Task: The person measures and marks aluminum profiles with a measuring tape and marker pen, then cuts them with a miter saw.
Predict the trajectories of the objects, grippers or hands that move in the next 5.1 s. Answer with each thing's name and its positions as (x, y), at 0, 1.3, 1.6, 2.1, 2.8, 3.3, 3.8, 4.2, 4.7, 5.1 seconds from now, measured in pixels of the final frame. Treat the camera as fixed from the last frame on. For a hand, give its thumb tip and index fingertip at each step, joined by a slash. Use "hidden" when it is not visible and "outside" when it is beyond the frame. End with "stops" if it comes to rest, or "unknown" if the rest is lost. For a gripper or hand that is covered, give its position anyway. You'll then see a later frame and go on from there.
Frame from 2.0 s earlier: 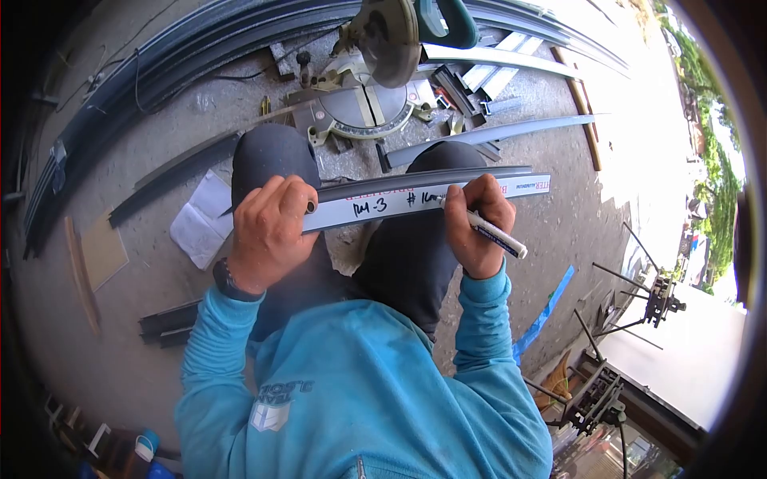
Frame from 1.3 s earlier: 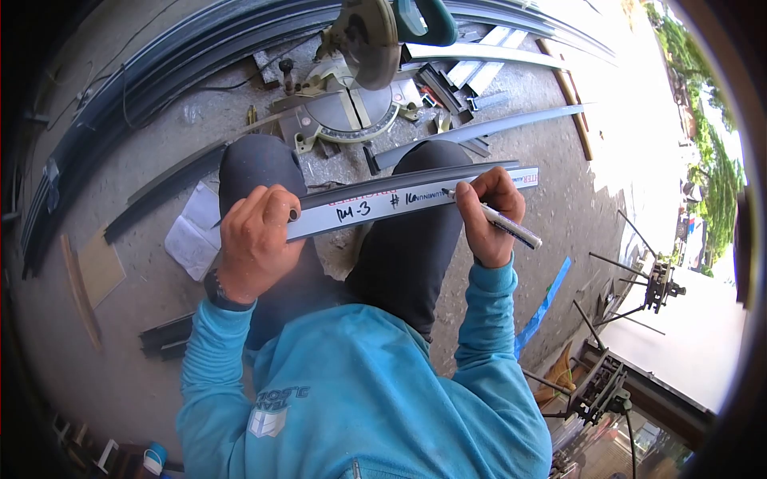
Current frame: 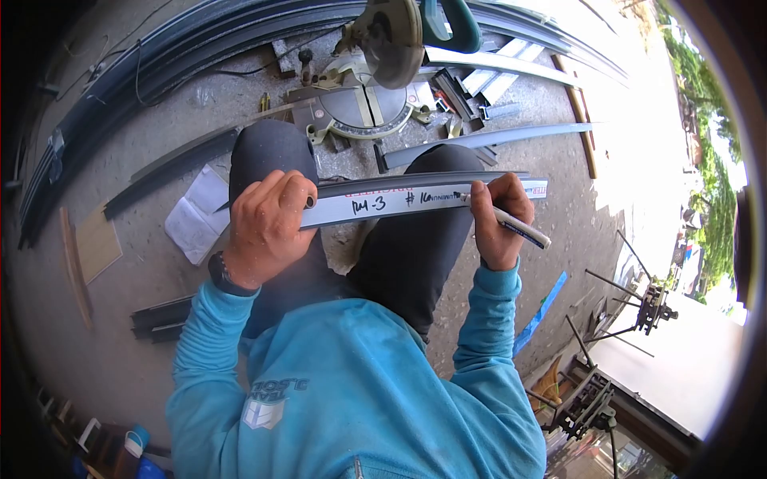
white marker pen: (513, 224) (510, 223) (512, 224) (542, 226) hidden hidden hidden hidden hidden (504, 198)
short gray aluminum profile: (389, 198) (392, 197) (393, 197) (403, 197) (396, 186) (397, 202) (397, 203) (398, 205) (396, 206) (378, 221)
left hand: (315, 212)/(308, 197) (314, 210)/(307, 195) (313, 211)/(305, 196) (331, 236)/(307, 193) (332, 243)/(321, 173) (334, 245)/(322, 179) (332, 243)/(322, 178) (331, 241)/(322, 174) (320, 241)/(312, 175) (314, 239)/(304, 182)
right hand: (477, 183)/(488, 201) (475, 184)/(488, 204) (472, 185)/(487, 203) (536, 188)/(527, 192) (518, 165)/(506, 175) (533, 184)/(521, 185) (529, 182)/(518, 183) (527, 185)/(515, 186) (532, 187)/(517, 190) (530, 196)/(515, 198)

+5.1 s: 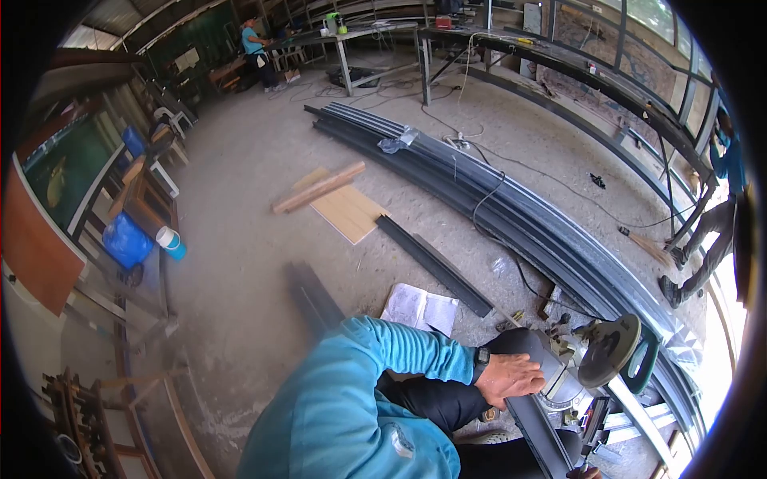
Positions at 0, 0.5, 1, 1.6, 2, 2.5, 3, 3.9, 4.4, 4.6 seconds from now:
white marker pen: (585, 465) (581, 459) (578, 475) outside outside outside (547, 475) (550, 459) stops
short gray aluminum profile: (536, 429) (540, 440) (542, 436) (545, 430) (547, 427) (537, 436) (538, 434) (532, 411) (537, 416) (541, 418)
left hand: (501, 408)/(534, 383) (535, 424)/(540, 396) (489, 406)/(565, 456) (602, 383)/(586, 416) (528, 411)/(545, 386) (506, 412)/(524, 403) (513, 407)/(528, 406) (526, 398)/(525, 392) (523, 396)/(530, 394) (517, 397)/(531, 395)
right hand: (597, 469)/(587, 470) (595, 464)/(578, 470) (594, 466)/(578, 469) (592, 478)/(579, 478) outside outside (552, 444)/(552, 454) (559, 429)/(551, 443) (554, 432)/(549, 444) (548, 430)/(546, 443)

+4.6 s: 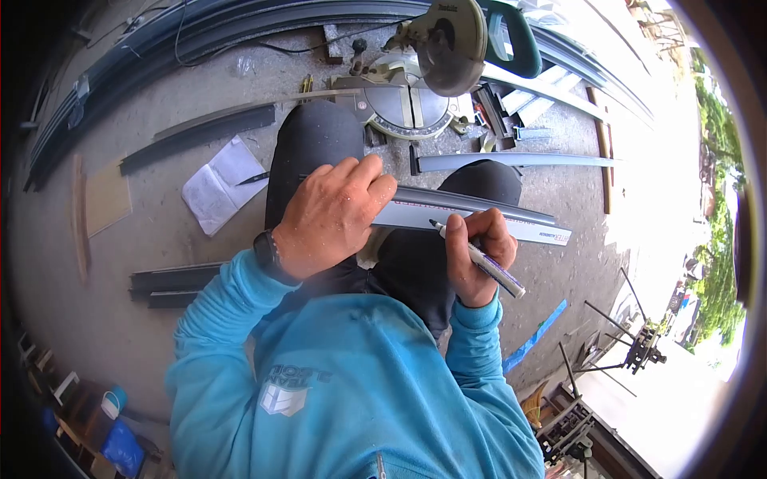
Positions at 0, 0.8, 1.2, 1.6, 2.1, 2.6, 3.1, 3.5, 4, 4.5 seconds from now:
white marker pen: (484, 262) (479, 258) (553, 231) (580, 255) (550, 255) (558, 280) (549, 271) (550, 273) (564, 281) (562, 299)
short gray aluminum profile: (425, 208) (417, 208) (440, 179) (442, 194) (444, 227) (458, 223) (453, 221) (450, 223) (437, 221) (443, 230)
left hand: (364, 207)/(377, 192) (362, 206)/(376, 191) (383, 187)/(394, 142) (380, 220)/(379, 165) (378, 237)/(385, 180) (352, 215)/(373, 188) (350, 214)/(372, 188) (350, 214)/(372, 187) (353, 233)/(360, 176) (361, 244)/(377, 201)
right hand: (451, 217)/(464, 235) (446, 213)/(461, 232) (543, 180)/(539, 195) (592, 215)/(580, 222) (549, 215)/(543, 231) (545, 235)/(546, 253) (532, 232)/(536, 250) (531, 233)/(538, 251) (559, 246)/(556, 260) (567, 275)/(561, 281)

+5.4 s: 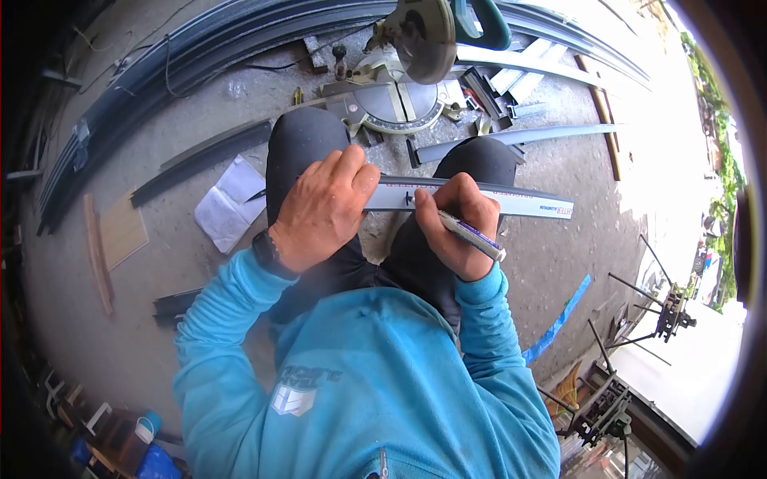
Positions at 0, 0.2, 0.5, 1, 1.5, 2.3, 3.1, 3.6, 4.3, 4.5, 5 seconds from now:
white marker pen: (465, 232) (469, 232) (475, 232) (491, 235) (501, 234) (512, 236) (530, 232) (531, 231) (533, 230) (538, 230) (543, 236)
short gray aluminum profile: (413, 194) (413, 194) (416, 195) (420, 196) (422, 196) (427, 196) (432, 195) (428, 196) (412, 197) (414, 196) (434, 197)
left hand: (352, 202)/(369, 176) (353, 201)/(369, 174) (355, 202)/(372, 174) (355, 200)/(371, 176) (358, 200)/(374, 176) (363, 198)/(372, 178) (363, 197)/(372, 177) (362, 198)/(371, 177) (366, 191)/(362, 180) (365, 189)/(364, 178) (362, 197)/(371, 176)
right hand: (421, 196)/(445, 208) (425, 191)/(447, 206) (433, 191)/(454, 206) (450, 189)/(470, 207) (461, 191)/(479, 210) (480, 192)/(496, 212) (497, 191)/(509, 210) (496, 193)/(509, 210) (509, 190)/(514, 210) (515, 189)/(521, 209) (512, 196)/(522, 214)

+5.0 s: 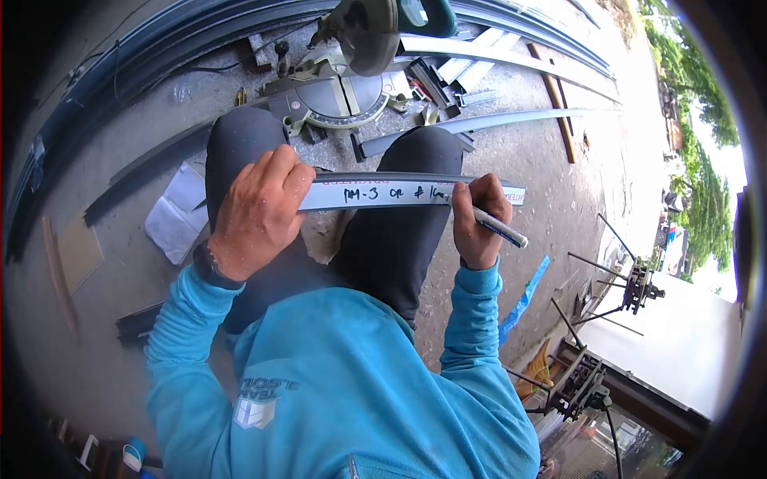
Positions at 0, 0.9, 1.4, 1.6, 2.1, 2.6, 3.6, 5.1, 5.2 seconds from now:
white marker pen: (493, 224) (506, 219) (513, 220) (507, 221) (504, 221) (509, 221) (542, 236) (499, 266) (502, 262)
short gray aluminum profile: (372, 192) (377, 191) (344, 198) (289, 219) (376, 189) (385, 192) (458, 203) (333, 189) (288, 181)
left hand: (298, 197)/(304, 175) (299, 198)/(303, 177) (296, 191)/(294, 184) (298, 190)/(294, 184) (298, 197)/(302, 176) (302, 197)/(307, 178) (302, 185)/(309, 126) (342, 179)/(366, 145) (312, 172)/(314, 130)
right hand: (457, 184)/(469, 202) (478, 184)/(486, 202) (495, 180)/(494, 201) (483, 171)/(484, 194) (472, 182)/(481, 200) (478, 183)/(485, 200) (562, 226)/(542, 210) (532, 275)/(517, 223) (536, 273)/(520, 223)

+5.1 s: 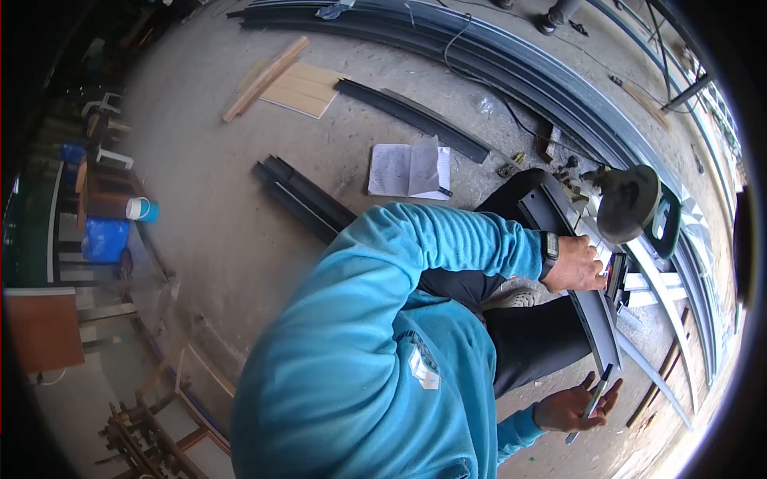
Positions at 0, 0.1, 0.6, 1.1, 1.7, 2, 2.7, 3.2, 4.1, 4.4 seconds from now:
white marker pen: (591, 405) (595, 403) (602, 359) (606, 317) (605, 308) (608, 298) (611, 244) (613, 260) (608, 362) (627, 346)
short gray aluminum profile: (580, 278) (586, 251) (363, 141) (370, 152) (377, 142) (377, 142) hidden hidden hidden hidden
long gray aluminum profile: (411, 120) (411, 120) (411, 120) (411, 120) (423, 117) (423, 123) (407, 83) (661, 245) (573, 283) (573, 283)
long gray aluminum profile: (413, 114) (413, 114) (413, 114) (413, 114) (429, 110) (430, 116) (423, 81) (691, 243) (691, 208) (699, 241)
left hand: (568, 279)/(597, 275) (570, 258)/(598, 242) (372, 146)/(360, 156) (389, 150)/(368, 149) (439, 122)/(438, 128) (441, 122)/(434, 129) (405, 88)/(403, 87) (517, 236)/(511, 207) (653, 215)/(650, 191) (654, 186)/(657, 154)
right hand: (604, 421)/(618, 389) (608, 421)/(621, 389) (626, 369)/(623, 338) (631, 312)/(624, 299) (627, 308)/(620, 303) (624, 291)/(617, 290) (613, 211)/(611, 197) (622, 235)/(600, 219) (602, 331)/(634, 302) (610, 323)/(649, 296)

